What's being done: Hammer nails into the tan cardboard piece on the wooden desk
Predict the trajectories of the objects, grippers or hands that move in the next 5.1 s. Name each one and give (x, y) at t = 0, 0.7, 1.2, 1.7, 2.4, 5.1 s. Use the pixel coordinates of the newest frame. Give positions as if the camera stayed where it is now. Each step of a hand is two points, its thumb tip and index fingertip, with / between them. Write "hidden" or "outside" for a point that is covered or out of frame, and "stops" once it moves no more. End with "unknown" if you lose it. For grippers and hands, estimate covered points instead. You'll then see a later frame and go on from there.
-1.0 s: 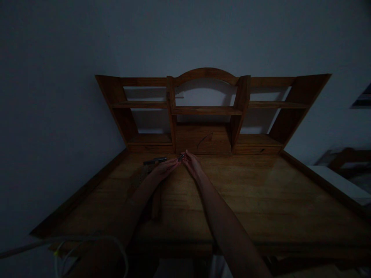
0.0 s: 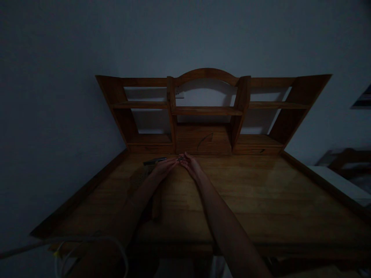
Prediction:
right hand: (185, 154)/(182, 156) (182, 157)/(183, 156) (182, 158)/(184, 157) (182, 157)/(184, 156) (180, 159)/(180, 155) (201, 153)/(196, 152)

